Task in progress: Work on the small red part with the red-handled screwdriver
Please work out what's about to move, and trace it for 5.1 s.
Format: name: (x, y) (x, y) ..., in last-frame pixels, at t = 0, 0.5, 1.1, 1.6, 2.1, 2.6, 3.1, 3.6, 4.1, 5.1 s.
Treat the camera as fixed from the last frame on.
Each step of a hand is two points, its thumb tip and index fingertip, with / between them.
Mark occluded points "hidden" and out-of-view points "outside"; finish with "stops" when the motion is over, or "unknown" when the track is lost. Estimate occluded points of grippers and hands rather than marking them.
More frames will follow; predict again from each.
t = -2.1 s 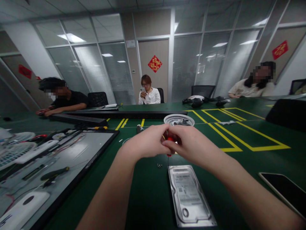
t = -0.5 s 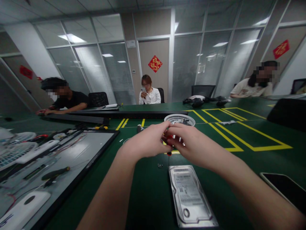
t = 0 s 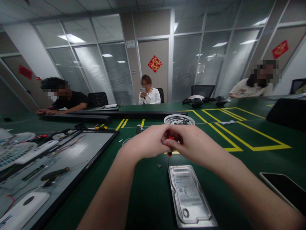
right hand: (167, 141)/(165, 138) (174, 139)/(165, 143) (166, 141)/(164, 139) (174, 138)/(164, 142) (167, 140)/(166, 138) (174, 138)/(165, 141) (168, 140)/(165, 138) (169, 138)/(164, 141) (167, 136)/(166, 140) (170, 143)/(171, 145)

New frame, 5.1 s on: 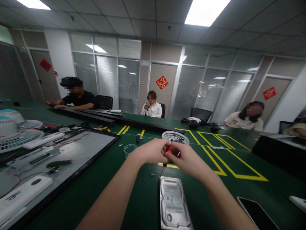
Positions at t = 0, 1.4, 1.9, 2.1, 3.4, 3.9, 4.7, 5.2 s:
left hand: (165, 160)/(167, 153) (167, 159)/(168, 152) (166, 160)/(170, 149) (167, 158)/(167, 151) (167, 159)/(168, 151) (164, 160)/(172, 147) (164, 159)/(172, 148) (164, 158)/(170, 149)
right hand: (166, 153)/(167, 156) (165, 153)/(165, 154) (166, 153)/(164, 154) (165, 153)/(165, 152) (165, 152)/(165, 152) (170, 151)/(161, 154) (168, 152)/(162, 155) (165, 152)/(160, 151)

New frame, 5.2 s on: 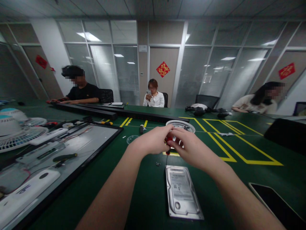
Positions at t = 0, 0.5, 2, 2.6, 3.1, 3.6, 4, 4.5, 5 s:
left hand: (169, 147)/(175, 138) (172, 149)/(173, 141) (171, 151)/(172, 142) (170, 149)/(172, 139) (170, 148)/(172, 140) (173, 150)/(174, 142) (169, 147)/(174, 139) (173, 149)/(175, 144) (171, 149)/(174, 139)
right hand: (170, 141)/(164, 140) (170, 142)/(171, 143) (171, 142)/(169, 142) (172, 142)/(168, 143) (172, 141)/(169, 140) (171, 142)/(172, 143) (175, 141)/(167, 141) (170, 142)/(172, 143) (171, 141)/(170, 143)

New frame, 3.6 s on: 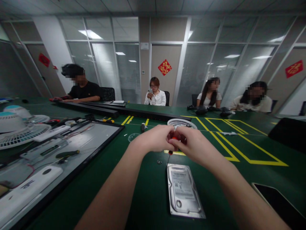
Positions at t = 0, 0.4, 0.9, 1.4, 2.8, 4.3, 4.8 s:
right hand: (173, 140)/(174, 142) (177, 139)/(168, 139) (171, 140)/(174, 142) (173, 139)/(172, 141) (173, 140)/(171, 138) (171, 139)/(175, 141) (177, 138)/(169, 137)

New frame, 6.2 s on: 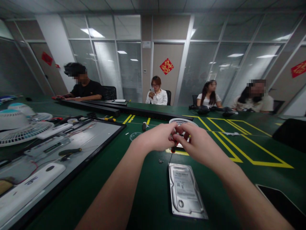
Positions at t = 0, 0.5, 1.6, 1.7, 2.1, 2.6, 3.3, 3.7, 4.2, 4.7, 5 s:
right hand: (176, 135)/(176, 137) (173, 139)/(180, 141) (176, 136)/(176, 138) (177, 137)/(172, 137) (173, 138)/(176, 139) (178, 138)/(172, 141) (177, 138)/(170, 136) (174, 139)/(175, 138) (180, 139)/(171, 141) (173, 138)/(174, 138) (179, 139)/(170, 141)

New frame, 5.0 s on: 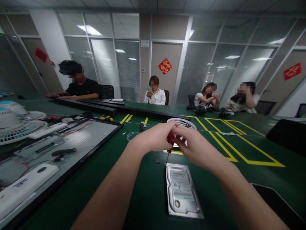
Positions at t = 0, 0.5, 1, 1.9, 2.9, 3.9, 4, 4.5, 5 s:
left hand: (171, 146)/(180, 132) (174, 145)/(177, 137) (175, 148)/(176, 137) (175, 144)/(177, 137) (169, 142)/(178, 132) (172, 144)/(178, 133) (173, 145)/(177, 135) (170, 143)/(180, 130) (173, 145)/(178, 137)
right hand: (177, 139)/(168, 140) (171, 138)/(172, 139) (172, 138)/(172, 140) (171, 137)/(173, 138) (176, 136)/(167, 136) (175, 136)/(167, 136) (173, 137)/(171, 137) (175, 137)/(164, 135) (171, 138)/(172, 139)

